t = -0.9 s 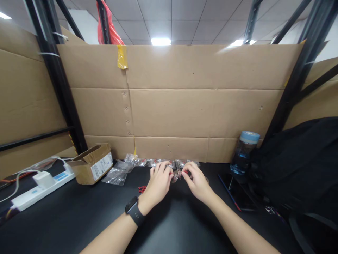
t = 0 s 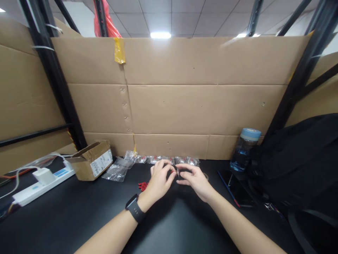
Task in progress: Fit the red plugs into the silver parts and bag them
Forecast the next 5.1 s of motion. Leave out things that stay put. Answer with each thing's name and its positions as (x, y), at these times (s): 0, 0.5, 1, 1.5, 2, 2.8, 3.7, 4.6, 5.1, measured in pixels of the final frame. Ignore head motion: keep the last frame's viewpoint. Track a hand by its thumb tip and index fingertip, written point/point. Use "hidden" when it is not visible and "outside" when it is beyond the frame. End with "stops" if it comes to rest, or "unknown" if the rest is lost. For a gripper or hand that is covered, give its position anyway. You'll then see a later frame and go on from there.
silver disc with red loop: (177, 174) (179, 173) (180, 172) (191, 166) (194, 164) (194, 179) (193, 180) (185, 180) (180, 176)
silver disc with red loop: (178, 174) (180, 173) (181, 172) (192, 165) (194, 164) (195, 179) (193, 180) (185, 180) (181, 176)
small clear plastic bag: hidden hidden (117, 168) (168, 168) (171, 175) (181, 176) (180, 179) stops
left hand: (174, 172)/(175, 173) (153, 173)/(152, 166) (138, 167)/(136, 168) (179, 192)/(186, 190) (168, 192)/(173, 187) (178, 197)/(188, 192) (185, 204)/(192, 193) stops
right hand: (180, 172)/(176, 166) (179, 174)/(178, 168) (179, 173)/(178, 167) (186, 167)/(186, 162) (190, 169)/(189, 162) (194, 188)/(192, 183) (192, 189)/(191, 184) (187, 184)/(187, 178) (186, 177)/(187, 174)

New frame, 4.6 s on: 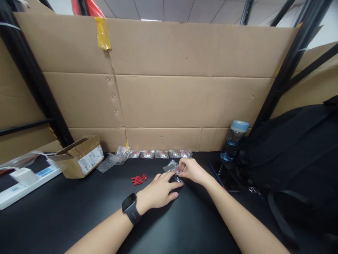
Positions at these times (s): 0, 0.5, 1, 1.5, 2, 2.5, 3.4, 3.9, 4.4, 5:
silver disc with red loop: (178, 171) (174, 168) (173, 168) (173, 167) (172, 167) (174, 171) (172, 166) (150, 152) (147, 154) hidden
silver disc with red loop: (178, 171) (174, 168) (173, 168) (174, 167) (173, 167) (175, 171) (173, 166) (151, 152) (147, 154) hidden
small clear plastic bag: (174, 171) (174, 173) (172, 173) (174, 170) (172, 167) (174, 171) (172, 166) (150, 153) (143, 156) (143, 156)
left hand: (177, 195)/(184, 184) (176, 195)/(184, 185) (172, 189)/(177, 186) (168, 175)/(169, 175) (165, 169)/(164, 161) (169, 176)/(171, 170) (169, 167)/(168, 168) (146, 153)/(146, 154) (137, 153)/(134, 147) (147, 173)/(147, 174)
right hand: (180, 176)/(180, 170) (179, 169)/(180, 166) (177, 171)/(177, 165) (179, 172)/(180, 172) (179, 170)/(179, 163) (181, 179)/(173, 168) (175, 163)/(174, 170) (175, 167)/(177, 168) (181, 166)/(181, 168) (195, 172)/(190, 165)

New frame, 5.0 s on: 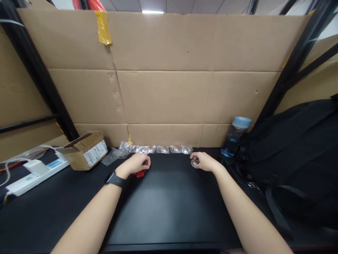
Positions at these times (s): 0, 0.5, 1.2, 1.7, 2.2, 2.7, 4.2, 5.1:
silver metal disc: (195, 162) (189, 158) (175, 157) (172, 158) (171, 157) (170, 158) (174, 166) (176, 166)
red loop plug: hidden (164, 164) (169, 161) (172, 159) (171, 159) (171, 159) (174, 163) (178, 165)
left hand: (148, 167)/(149, 168) (165, 166)/(164, 166) (168, 160)/(169, 161) (169, 159)/(171, 159) (169, 160)/(171, 159) (169, 160)/(171, 159) (171, 161)/(172, 158) (152, 156)/(153, 157)
right hand: (196, 167)/(190, 160) (188, 164)/(185, 157) (176, 163)/(175, 153) (174, 166)/(174, 151) (173, 167)/(173, 153) (171, 166)/(173, 154) (175, 163)/(174, 164) (186, 160)/(184, 158)

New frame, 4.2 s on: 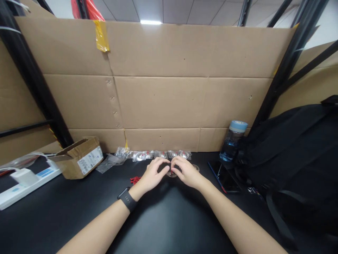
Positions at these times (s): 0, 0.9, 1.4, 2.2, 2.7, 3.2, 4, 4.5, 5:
silver metal disc: hidden hidden (193, 165) (193, 166) (182, 157) (169, 165) (165, 167) (167, 168) (168, 170)
red loop plug: hidden hidden (136, 179) (153, 167) (158, 165) (165, 166) (165, 167) (166, 168) (168, 170)
left hand: (169, 167)/(170, 164) (149, 162)/(150, 163) (134, 181)/(134, 179) (155, 170)/(154, 166) (159, 165)/(159, 164) (164, 167)/(165, 166) (164, 167)/(165, 169) (165, 169)/(166, 170) (165, 170)/(167, 172)
right hand: (173, 169)/(173, 170) (184, 165)/(183, 163) (193, 170)/(190, 166) (196, 171)/(191, 163) (179, 165)/(178, 154) (170, 172)/(169, 160) (166, 175)/(167, 166) (168, 171)/(167, 172) (171, 172)/(170, 174)

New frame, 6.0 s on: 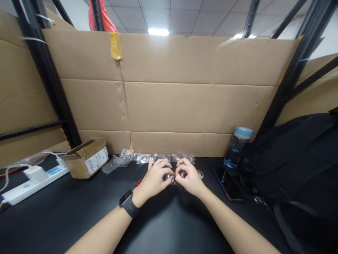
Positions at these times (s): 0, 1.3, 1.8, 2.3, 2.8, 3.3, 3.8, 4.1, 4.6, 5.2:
silver metal disc: hidden (175, 173) (176, 166) (173, 171) (172, 172) (173, 173) (176, 173) (178, 171) (191, 161) (188, 167)
red loop plug: hidden (177, 171) (178, 165) (175, 170) (175, 172) hidden hidden hidden (192, 161) (188, 166)
silver metal disc: (172, 179) (168, 179) (170, 167) (172, 171) (172, 172) (172, 173) (176, 172) (177, 171) (191, 161) (188, 167)
red loop plug: (174, 176) (168, 175) (167, 165) (170, 169) (170, 171) (169, 173) (172, 172) (173, 170) hidden hidden
small clear plastic bag: hidden hidden hidden hidden (114, 164) (115, 161) (116, 158) (117, 156) (176, 166) (176, 172)
left hand: (173, 177)/(174, 177) (167, 174)/(168, 174) (167, 167)/(169, 168) (169, 169)/(170, 169) (170, 171)/(170, 170) (122, 159)/(118, 155) (125, 159)/(123, 157) (126, 155)/(122, 156) (174, 189)/(180, 180) (177, 194)/(180, 186)
right hand: (176, 175)/(176, 177) (179, 171)/(178, 174) (179, 165)/(178, 168) (175, 167)/(176, 170) (175, 169)/(172, 164) (175, 169)/(173, 165) (178, 168)/(176, 164) (178, 168)/(177, 163) (186, 163)/(185, 157) (186, 173)/(182, 167)

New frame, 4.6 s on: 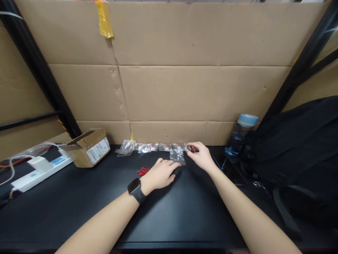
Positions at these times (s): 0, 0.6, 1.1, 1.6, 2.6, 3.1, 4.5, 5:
silver metal disc: (192, 149) (189, 155) (185, 165) (182, 168) (173, 158) (172, 159) stops
red loop plug: (193, 149) (189, 154) (186, 163) (182, 166) hidden hidden hidden hidden
silver metal disc: (192, 150) (189, 155) (185, 166) (182, 169) (173, 159) (172, 160) (174, 163) (172, 161)
small clear plastic bag: (177, 155) (178, 160) (174, 161) (175, 161) (173, 162) (173, 165) (174, 163) (173, 161)
left hand: (175, 176)/(182, 168) (178, 180)/(182, 173) (180, 182)/(185, 173) (179, 184)/(185, 174) (175, 183)/(182, 175) (164, 166)/(170, 162) (165, 164)/(172, 161) (169, 164)/(171, 163)
right hand: (187, 152)/(186, 146) (187, 161)/(183, 155) (186, 171)/(182, 166) (187, 171)/(183, 170) (178, 161)/(178, 157) (183, 165)/(179, 160) (183, 166)/(174, 161) (177, 161)/(174, 161)

